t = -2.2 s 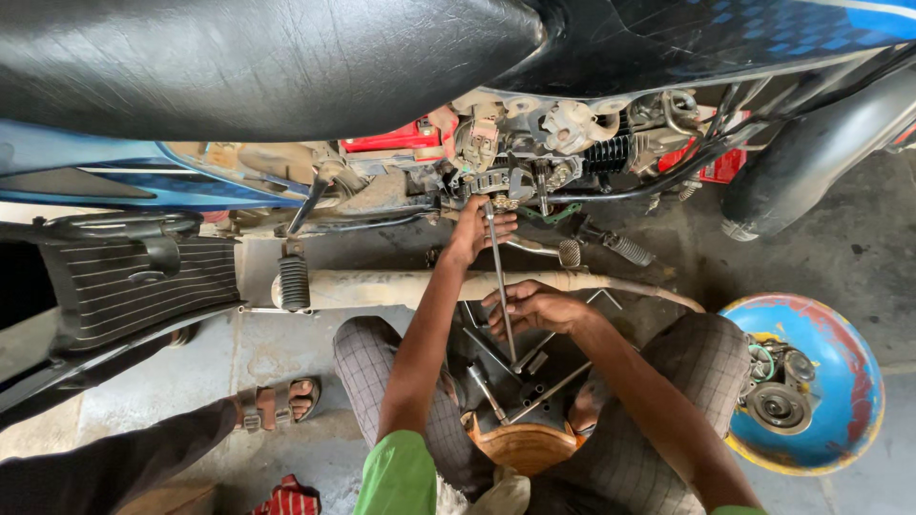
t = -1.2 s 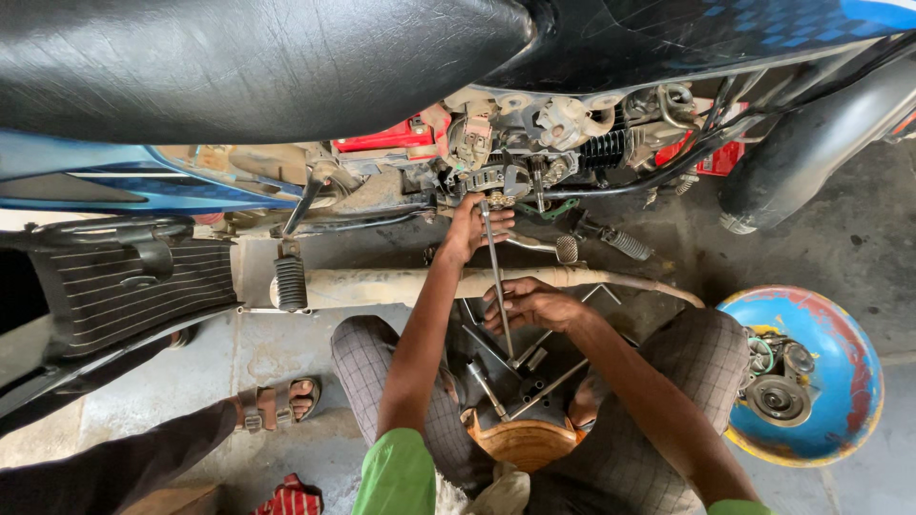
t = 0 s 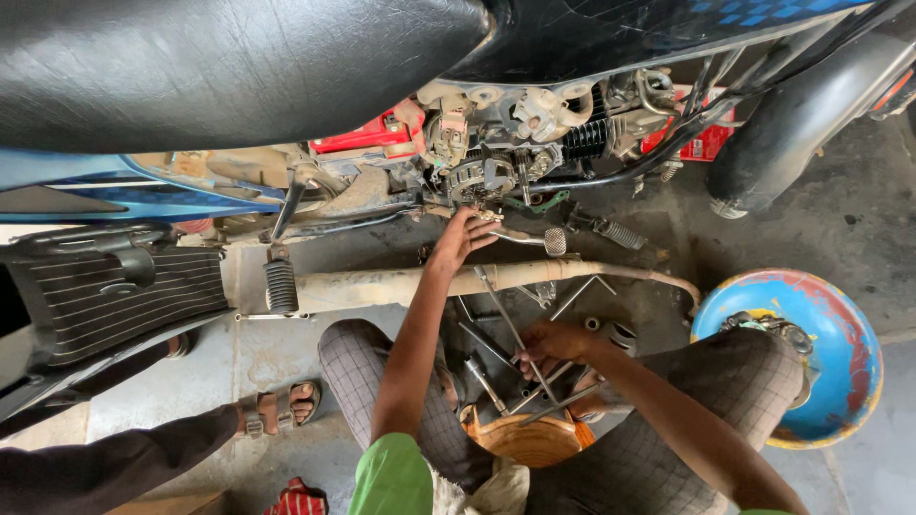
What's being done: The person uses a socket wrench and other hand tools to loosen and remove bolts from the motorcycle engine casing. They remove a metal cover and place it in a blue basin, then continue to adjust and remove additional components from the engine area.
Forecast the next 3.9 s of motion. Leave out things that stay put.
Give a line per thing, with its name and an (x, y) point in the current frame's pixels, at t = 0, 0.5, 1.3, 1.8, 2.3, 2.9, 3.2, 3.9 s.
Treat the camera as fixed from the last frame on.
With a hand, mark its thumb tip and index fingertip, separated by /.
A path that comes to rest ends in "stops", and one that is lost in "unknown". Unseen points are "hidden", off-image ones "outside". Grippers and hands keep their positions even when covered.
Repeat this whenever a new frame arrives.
round metal clutch cover plate: (482, 219) (481, 262) (635, 330) (806, 391) hidden hidden hidden hidden
left hand: (473, 199)/(487, 202) (495, 283)/(478, 236) (627, 371)/(652, 284) (499, 320)/(491, 279) (448, 286)/(441, 274) (470, 195)/(469, 195) (470, 184)/(467, 189) (476, 190)/(475, 195)
right hand: (519, 355)/(521, 357) (514, 358)/(518, 358) (654, 327)/(648, 317) (807, 377)/(800, 375) (789, 362)/(804, 365) (501, 204)/(502, 199) (493, 182)/(499, 184) (498, 199)/(500, 198)

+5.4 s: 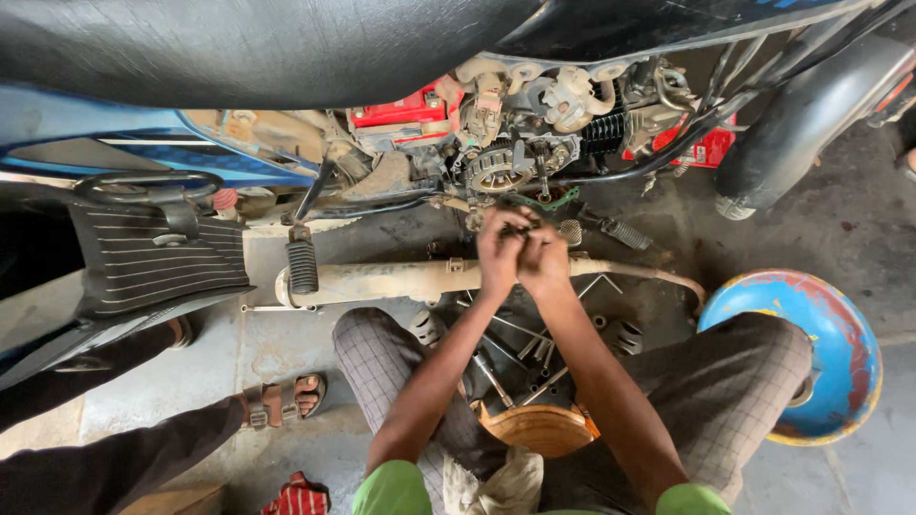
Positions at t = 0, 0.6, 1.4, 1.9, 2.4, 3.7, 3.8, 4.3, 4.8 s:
bunch of clutch springs: (521, 229) (884, 383) hidden hidden hidden hidden hidden hidden hidden
dirty beige rag: (494, 484) (494, 484) (507, 443) (577, 313) (584, 318) (534, 359) (585, 353) hidden hidden
left hand: (519, 229)/(525, 222) (568, 292)/(560, 260) (482, 469)/(484, 440) (567, 341)/(580, 329) (549, 342)/(578, 298) (489, 292)/(482, 278) (477, 289)/(467, 276) (458, 294)/(449, 284) (391, 302)/(393, 302)
right hand: (532, 222)/(522, 211) (869, 327)/(856, 344) unknown

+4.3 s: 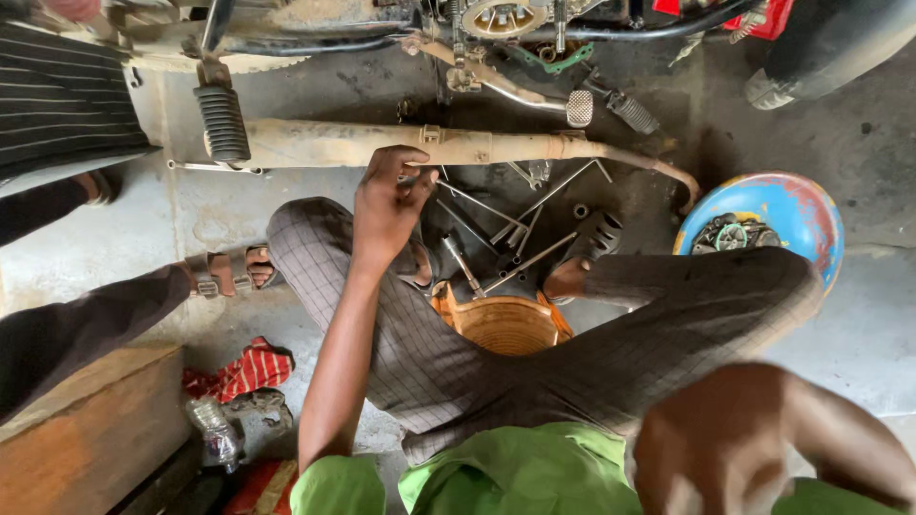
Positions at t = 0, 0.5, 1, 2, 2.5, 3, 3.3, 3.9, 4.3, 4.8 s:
clutch holder tool with disc head: (467, 227) (467, 227) (452, 207) (522, 282) (545, 193) (450, 130) (401, 133) (412, 140) (429, 120) (427, 127)
left hand: (430, 174)/(420, 159) (345, 179)/(348, 178) (331, 166)/(341, 170) (418, 175)/(421, 183) (544, 212)/(556, 209) (431, 162)/(431, 125) (397, 147)/(401, 122) (400, 169)/(416, 136) (427, 133)/(437, 105) (423, 147)/(439, 113)
right hand: (721, 451)/(680, 464) (497, 265)/(497, 261) (448, 210)/(456, 194) (504, 274)/(517, 267) (510, 301)/(509, 294) (628, 145)/(626, 114) (611, 176)/(633, 112) (567, 125)/(594, 37) unknown

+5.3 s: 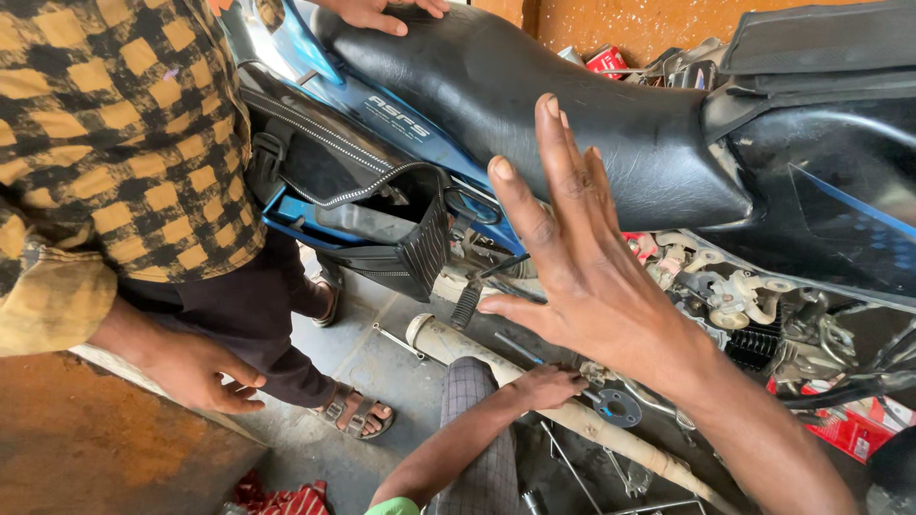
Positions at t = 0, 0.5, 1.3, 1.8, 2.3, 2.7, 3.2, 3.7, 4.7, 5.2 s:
clutch holder tool with disc head: (575, 382) (576, 381) (569, 387) (575, 377) (588, 364) (601, 337) (598, 332) stops
left hand: (563, 398)/(585, 381) (563, 395)/(585, 381) (554, 398)/(573, 387) (564, 389)/(581, 378) (570, 375)/(586, 368) (596, 350)/(613, 340) (597, 349)/(609, 337) (600, 343)/(602, 322) (545, 324)/(537, 308) (554, 314)/(547, 301)
right hand: (482, 315)/(492, 182) (497, 340)/(474, 204) (694, 344)/(716, 301) (683, 409)/(672, 382) (662, 399)/(673, 387) (646, 377)/(658, 386) (645, 366)/(653, 376) (642, 363)/(657, 372) outside outside

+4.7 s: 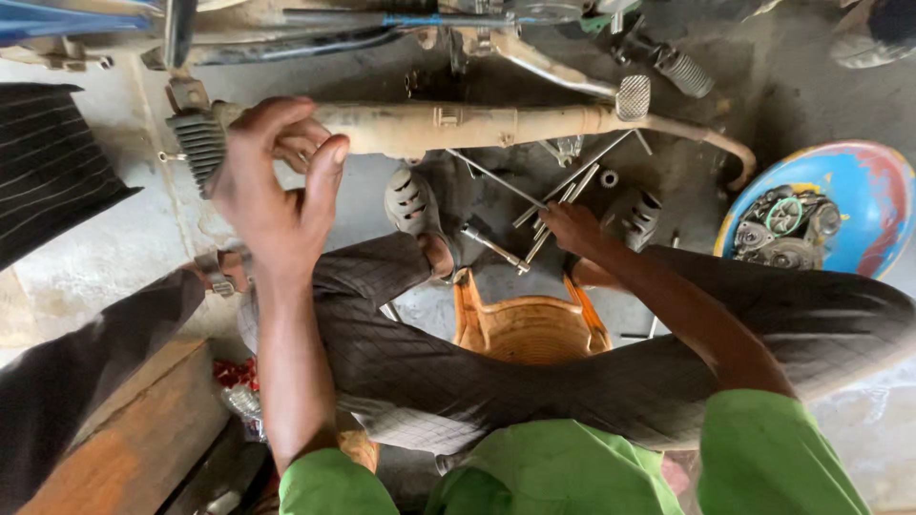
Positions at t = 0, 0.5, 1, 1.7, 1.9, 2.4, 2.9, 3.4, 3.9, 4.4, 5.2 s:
L-shaped socket wrench handle: (507, 255) (508, 249) (601, 249) (715, 417) (659, 371) (620, 322) (749, 311) (574, 185) (538, 121) (538, 115) (551, 233)
grey castle nut socket: hidden hidden (533, 217) (495, 287) (589, 320) (575, 283) (720, 210) (577, 83) (537, 10) (536, 6) (607, 190)
left hand: (339, 131)/(297, 103) (337, 109)/(301, 85) (543, 265)/(536, 215) (418, 240)/(466, 233) (522, 277)/(574, 258) (574, 262)/(581, 249) (618, 332)/(608, 268) (435, 246)/(404, 223) (399, 190)/(365, 178) (389, 178)/(364, 160) (552, 247)/(545, 249)
right hand: (541, 228)/(539, 219) (496, 255)/(498, 241) (611, 296)/(592, 261) (756, 469)/(723, 390) (701, 418)/(644, 363) (625, 346)/(616, 300) (742, 313)/(701, 279) (584, 129)/(548, 135) (542, 72)/(506, 81) (543, 65)/(507, 73) (581, 253)/(584, 225)

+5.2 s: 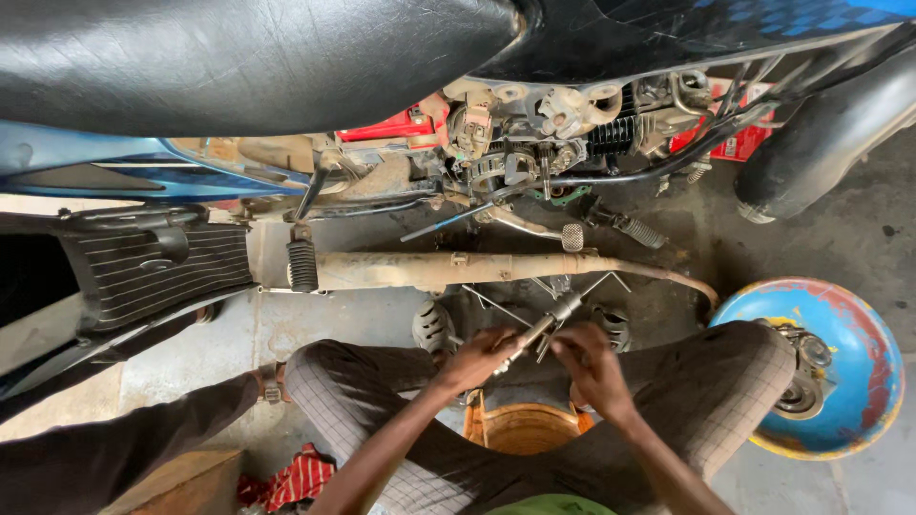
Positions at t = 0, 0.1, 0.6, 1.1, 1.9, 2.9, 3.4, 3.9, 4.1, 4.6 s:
L-shaped socket wrench handle: (527, 338) (531, 367) (500, 465) (435, 349) (465, 324) (507, 344) (526, 357) (536, 368) (532, 381) (565, 364)
grey castle nut socket: (567, 306) (578, 347) hidden hidden hidden (604, 309) (601, 327) (593, 342) (601, 341) (623, 337)
left hand: (526, 347)/(527, 355) (531, 374)/(529, 384) (481, 504)/(481, 493) (430, 376)/(437, 379) (470, 344)/(471, 343) (501, 364)/(505, 367) (515, 376)/(510, 381) (522, 392)/(519, 389) (529, 393)/(523, 388) (542, 381)/(543, 392)
right hand: (546, 348)/(549, 330) (566, 381)/(576, 334) (625, 416)/(634, 380) (514, 381)/(506, 363) (532, 357)/(531, 326) (595, 323)/(574, 295) (594, 337)/(576, 310) (610, 321)/(597, 320) (612, 322)/(590, 338) (639, 256)/(620, 253)

